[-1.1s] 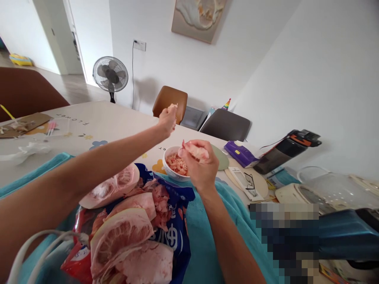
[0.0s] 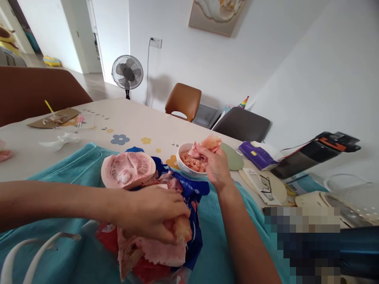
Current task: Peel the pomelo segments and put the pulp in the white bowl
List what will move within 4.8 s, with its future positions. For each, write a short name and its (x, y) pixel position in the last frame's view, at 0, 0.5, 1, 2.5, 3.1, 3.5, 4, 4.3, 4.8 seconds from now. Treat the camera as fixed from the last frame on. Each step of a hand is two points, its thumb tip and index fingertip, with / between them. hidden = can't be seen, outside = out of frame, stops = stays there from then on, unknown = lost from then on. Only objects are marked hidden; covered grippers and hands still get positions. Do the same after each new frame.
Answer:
pink pomelo segment with loose membrane: (207, 146) (207, 146) (210, 141) (199, 139) (197, 141) (196, 141) (195, 143) stops
pink pomelo segment with orange tip: (176, 227) (171, 224) (166, 220) stops
right hand: (197, 145)/(198, 143) (203, 144)/(203, 146) (208, 140)/(206, 140) (209, 144)/(210, 137) (211, 143)/(208, 143) (211, 143)/(212, 142) (207, 147)/(207, 147) (205, 147)/(205, 148) (204, 150)/(205, 153)

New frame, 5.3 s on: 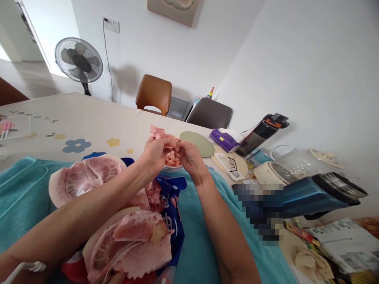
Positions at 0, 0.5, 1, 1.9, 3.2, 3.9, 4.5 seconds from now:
left hand: (174, 143)/(166, 138) (173, 141)/(163, 136) (172, 138)/(162, 133) (172, 137)/(160, 133) (173, 138)/(164, 134) (175, 135)/(175, 136) (176, 137)/(170, 137)
right hand: (175, 144)/(177, 145) (173, 142)/(176, 141) (173, 138)/(174, 139) (175, 144)/(176, 143) (177, 134)/(173, 145) (179, 137)/(178, 140) (177, 140)/(178, 146)

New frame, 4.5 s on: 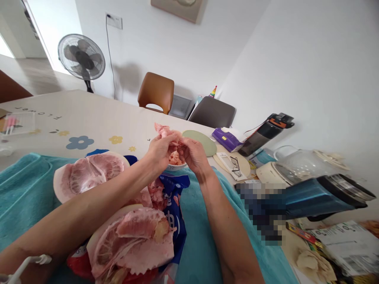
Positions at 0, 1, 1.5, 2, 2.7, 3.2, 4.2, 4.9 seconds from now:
pink pomelo segment with loose membrane: (168, 133) (167, 132) (169, 125) (169, 130) (168, 134) (164, 133) (170, 134) (171, 132)
left hand: (179, 135)/(173, 135) (180, 134)/(171, 134) (177, 129)/(170, 131) (172, 133)/(171, 132) (170, 138)/(169, 136) (166, 139)/(164, 136) (175, 141)/(174, 138) (177, 139)/(173, 138)
right hand: (180, 138)/(181, 144) (176, 139)/(177, 139) (175, 139)/(176, 138) (177, 144)/(175, 143) (181, 141)/(179, 139) (183, 146)/(178, 138) (175, 139)/(177, 140) (178, 137)/(178, 139)

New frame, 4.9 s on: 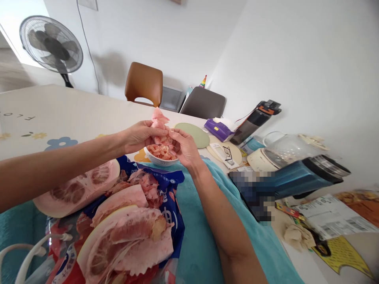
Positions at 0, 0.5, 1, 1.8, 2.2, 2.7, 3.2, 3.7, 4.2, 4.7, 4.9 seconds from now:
left hand: (168, 134)/(164, 133) (165, 135)/(161, 132) (164, 135)/(161, 132) (162, 138)/(161, 135) (161, 138)/(165, 129) (167, 135)/(161, 139) (174, 135)/(162, 140) (163, 137)/(161, 134) (163, 141)/(158, 141) (164, 140)/(159, 137) (163, 138)/(159, 133)
right hand: (169, 132)/(170, 134) (168, 132)/(169, 134) (161, 136)/(164, 135) (168, 133)/(168, 135) (171, 134)/(166, 135) (161, 138)/(161, 139) (166, 139)/(163, 139) (164, 133)/(161, 135) (162, 141)/(164, 140) (166, 138)/(169, 140) (166, 137)/(168, 137)

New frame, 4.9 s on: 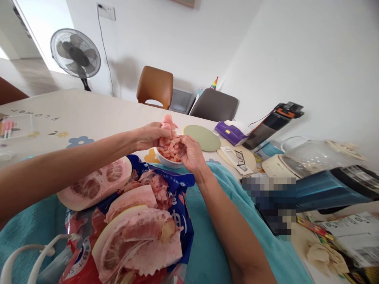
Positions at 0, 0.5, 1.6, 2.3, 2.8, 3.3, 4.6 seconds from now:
left hand: (174, 140)/(170, 136) (176, 138)/(167, 135) (175, 138)/(170, 135) (171, 145)/(168, 142) (170, 145)/(164, 141) (171, 140)/(170, 138) (177, 132)/(173, 132)
right hand: (177, 140)/(179, 139) (171, 136)/(174, 139) (177, 134)/(177, 138) (175, 145)/(175, 146) (174, 146)/(171, 145) (178, 140)/(174, 140) (171, 139)/(175, 142)

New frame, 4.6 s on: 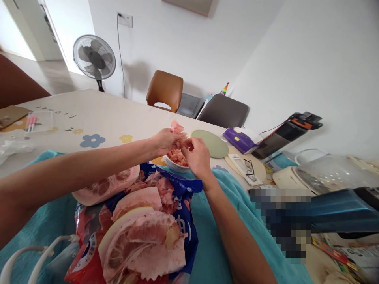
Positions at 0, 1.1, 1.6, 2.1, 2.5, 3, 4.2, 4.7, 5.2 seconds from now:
left hand: (186, 137)/(183, 136) (190, 136)/(183, 133) (182, 134)/(175, 128) (176, 135)/(174, 128) (180, 141)/(184, 132) (184, 140)/(189, 134) (186, 133)/(181, 136) (185, 126)/(181, 129) (183, 129)/(181, 127)
right hand: (180, 143)/(183, 146) (183, 142)/(183, 143) (188, 142)/(186, 144) (186, 142)/(182, 146) (181, 141)/(181, 139) (182, 142)/(185, 144) (182, 143)/(183, 143) (186, 142)/(187, 147) (186, 145)/(184, 151)

